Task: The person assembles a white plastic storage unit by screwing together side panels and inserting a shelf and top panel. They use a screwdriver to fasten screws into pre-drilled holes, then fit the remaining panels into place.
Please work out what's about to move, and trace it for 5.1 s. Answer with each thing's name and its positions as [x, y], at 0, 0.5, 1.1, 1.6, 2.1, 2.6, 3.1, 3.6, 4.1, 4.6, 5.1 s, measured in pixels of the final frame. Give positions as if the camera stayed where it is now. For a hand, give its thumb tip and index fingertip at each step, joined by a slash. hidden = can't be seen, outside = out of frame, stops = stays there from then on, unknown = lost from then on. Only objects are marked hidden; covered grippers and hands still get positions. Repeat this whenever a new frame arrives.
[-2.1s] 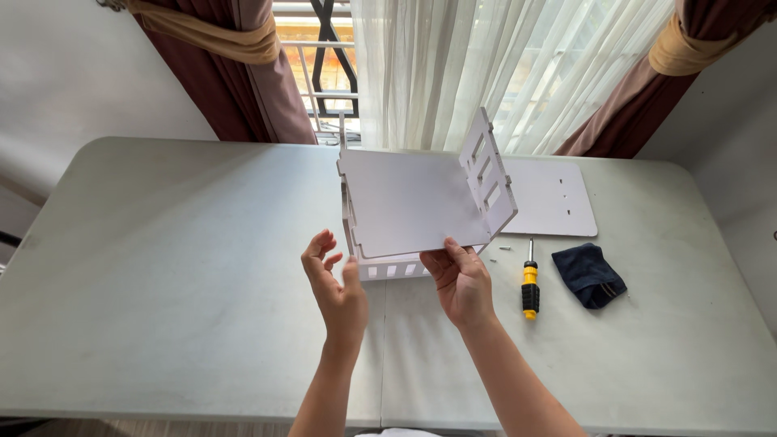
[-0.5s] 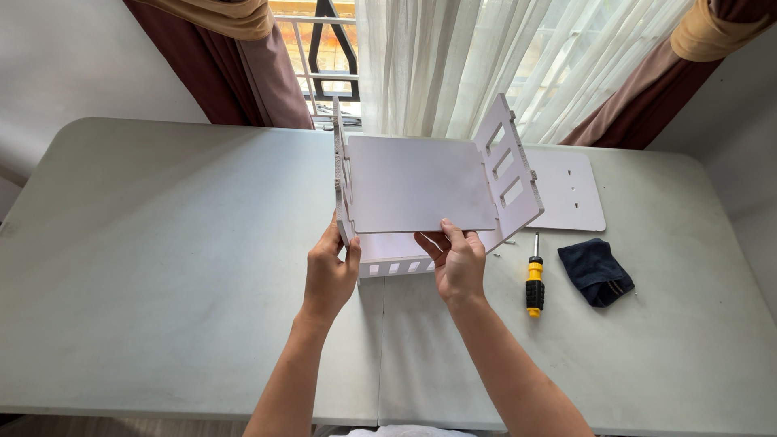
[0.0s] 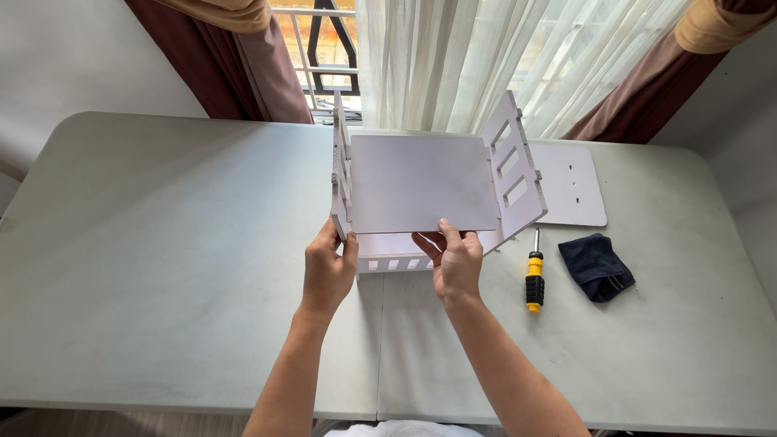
left hand: [352, 232]/[349, 212] [352, 231]/[351, 211] [351, 230]/[353, 217] [350, 232]/[348, 216] [350, 231]/[336, 203] [351, 229]/[335, 203] [348, 230]/[333, 205] [349, 229]/[332, 206] [349, 232]/[332, 208] stops
right hand: [444, 221]/[448, 225] [445, 221]/[448, 227] [444, 223]/[445, 223] [388, 225]/[389, 228] [362, 216]/[362, 220] [363, 214]/[362, 223] [365, 214]/[364, 218] [364, 213]/[364, 218] [364, 215]/[363, 220] [363, 214]/[364, 216] [362, 213]/[360, 221]

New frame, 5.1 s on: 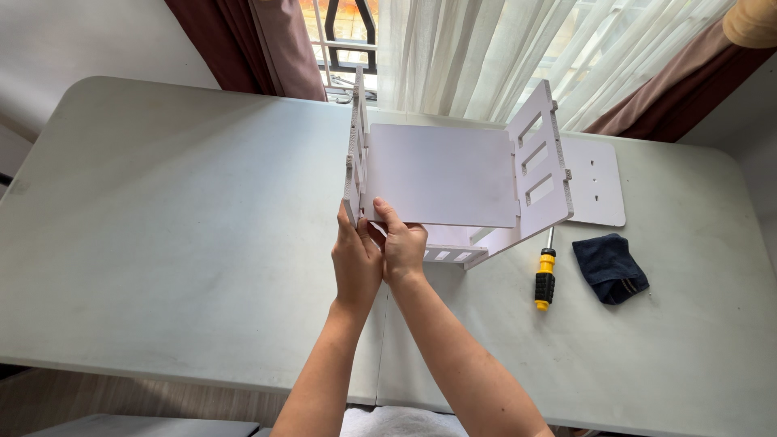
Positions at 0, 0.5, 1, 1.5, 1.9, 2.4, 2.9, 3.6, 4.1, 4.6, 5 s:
left hand: [361, 223]/[345, 196] [361, 224]/[345, 196] [361, 224]/[345, 196] [362, 226]/[347, 196] [363, 226]/[351, 196] [364, 224]/[352, 193] [383, 270]/[375, 253] [452, 205]/[459, 219] [455, 207]/[463, 221] [445, 232]/[450, 231] [379, 260]/[385, 255]
right hand: [380, 202]/[378, 210] [380, 200]/[376, 210] [377, 199]/[375, 209] [378, 200]/[377, 212] [382, 200]/[379, 209] [380, 201]/[375, 207] [472, 265]/[470, 256] [518, 235]/[518, 220] [513, 230]/[506, 214] [517, 251]/[524, 231] [486, 286]/[486, 272]

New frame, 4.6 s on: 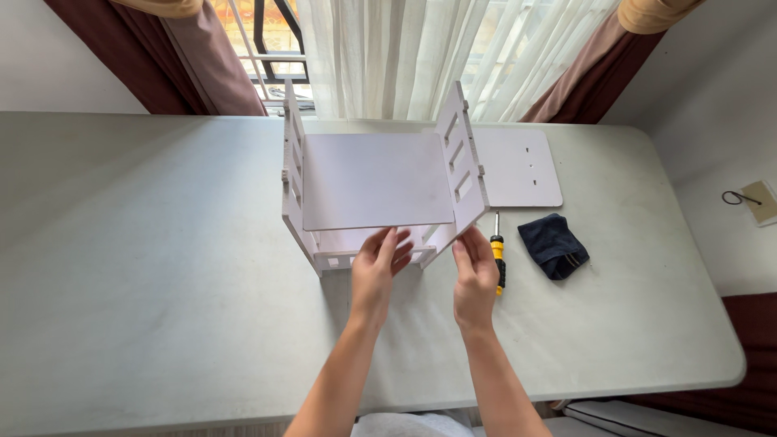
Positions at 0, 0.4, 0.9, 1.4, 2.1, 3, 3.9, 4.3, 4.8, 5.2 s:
small silver screw: hidden hidden hidden hidden [450, 239] [455, 240] [444, 188] [441, 188] [437, 190] hidden
left hand: [390, 236]/[396, 233] [329, 273]/[336, 267] [329, 279]/[338, 272] [345, 282]/[355, 275] [436, 278]/[441, 272] [447, 275]/[451, 268] [449, 225]/[427, 197] [442, 224]/[427, 199] stops
right hand: [461, 244]/[465, 224] [440, 282]/[438, 267] [410, 285]/[407, 274] [419, 285]/[414, 274] [458, 261]/[466, 251] [456, 239]/[457, 239] [445, 185]/[443, 182] [440, 186]/[438, 182] [444, 194]/[437, 184] [442, 204]/[433, 188]

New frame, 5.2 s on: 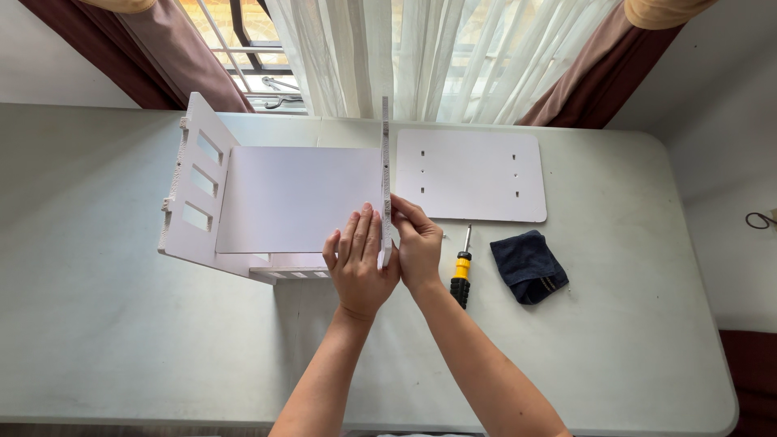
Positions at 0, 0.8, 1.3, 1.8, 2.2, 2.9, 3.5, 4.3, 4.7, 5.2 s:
plain white shelf panel: [303, 199] [303, 199] [303, 199] [303, 199] [303, 199] [303, 199] [279, 164] stops
white slotted storage unit frame: [301, 217] [301, 217] [301, 217] [301, 217] [301, 217] [306, 214] [282, 181] stops
yellow and black screwdriver: [463, 269] [463, 269] [463, 269] [463, 269] [458, 273] [463, 246] [431, 234] [424, 225] [426, 221] [429, 217]
left hand: [387, 239]/[375, 211] [387, 238]/[378, 213] [391, 247]/[380, 215] [389, 327]/[388, 311] [405, 316]/[392, 303] [394, 262]/[380, 231] [341, 240]/[338, 229] [340, 239]/[333, 221] stops
right hand: [400, 215]/[391, 197] [394, 227]/[391, 200] [394, 231]/[395, 203] [444, 302]/[444, 283] [440, 298]/[459, 279] [479, 254]/[470, 238] [433, 262]/[433, 225] [427, 252]/[426, 216] [428, 242]/[426, 207] [442, 243]/[439, 209]

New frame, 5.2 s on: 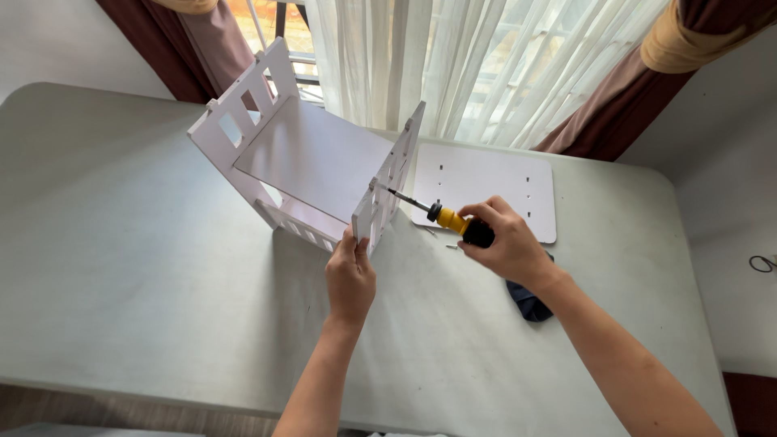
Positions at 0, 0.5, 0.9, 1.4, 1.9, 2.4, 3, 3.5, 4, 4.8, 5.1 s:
right hand: [459, 247]/[460, 215] [457, 249]/[460, 219] [460, 239]/[454, 228] [467, 238]/[462, 212] [463, 255]/[462, 222] [459, 253]/[476, 218] [464, 255]/[472, 222] [464, 240]/[463, 222] [463, 247]/[473, 224] [463, 244]/[470, 218] [472, 230]/[466, 221]

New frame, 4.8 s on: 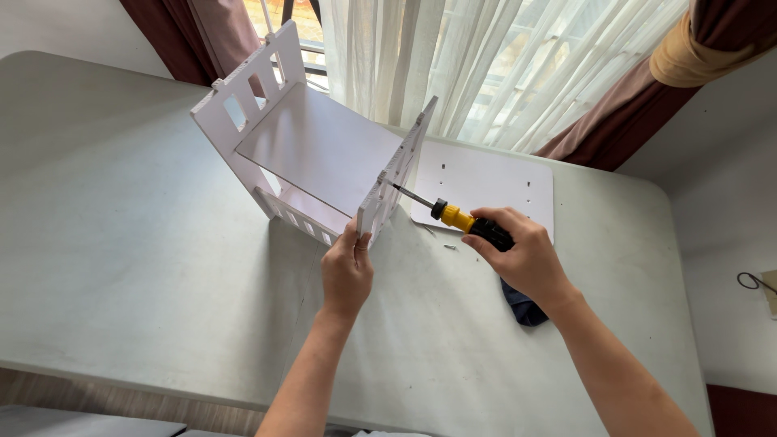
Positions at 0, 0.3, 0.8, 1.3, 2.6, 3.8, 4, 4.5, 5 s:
yellow and black screwdriver: [455, 217] [455, 220] [455, 219] [476, 252] [440, 302] [449, 299] stops
white rounded top panel with holes: [484, 192] [484, 192] [484, 192] [484, 192] [484, 192] [476, 193] [475, 199] [497, 204] [529, 239]
left hand: [365, 230]/[362, 212] [366, 233]/[364, 211] [366, 231]/[362, 205] [365, 274]/[338, 243] [414, 266]/[405, 242] [422, 211]/[401, 196] [418, 209]/[398, 197] [422, 219]/[410, 214] [407, 219]/[428, 221]
right hand: [465, 242]/[473, 217] [474, 228]/[467, 219] [480, 207]/[466, 228] [471, 270]/[476, 258] [448, 312]/[464, 288] [524, 240]/[537, 229] [531, 242]/[545, 234] [565, 254]/[569, 240] [636, 280]/[614, 259]

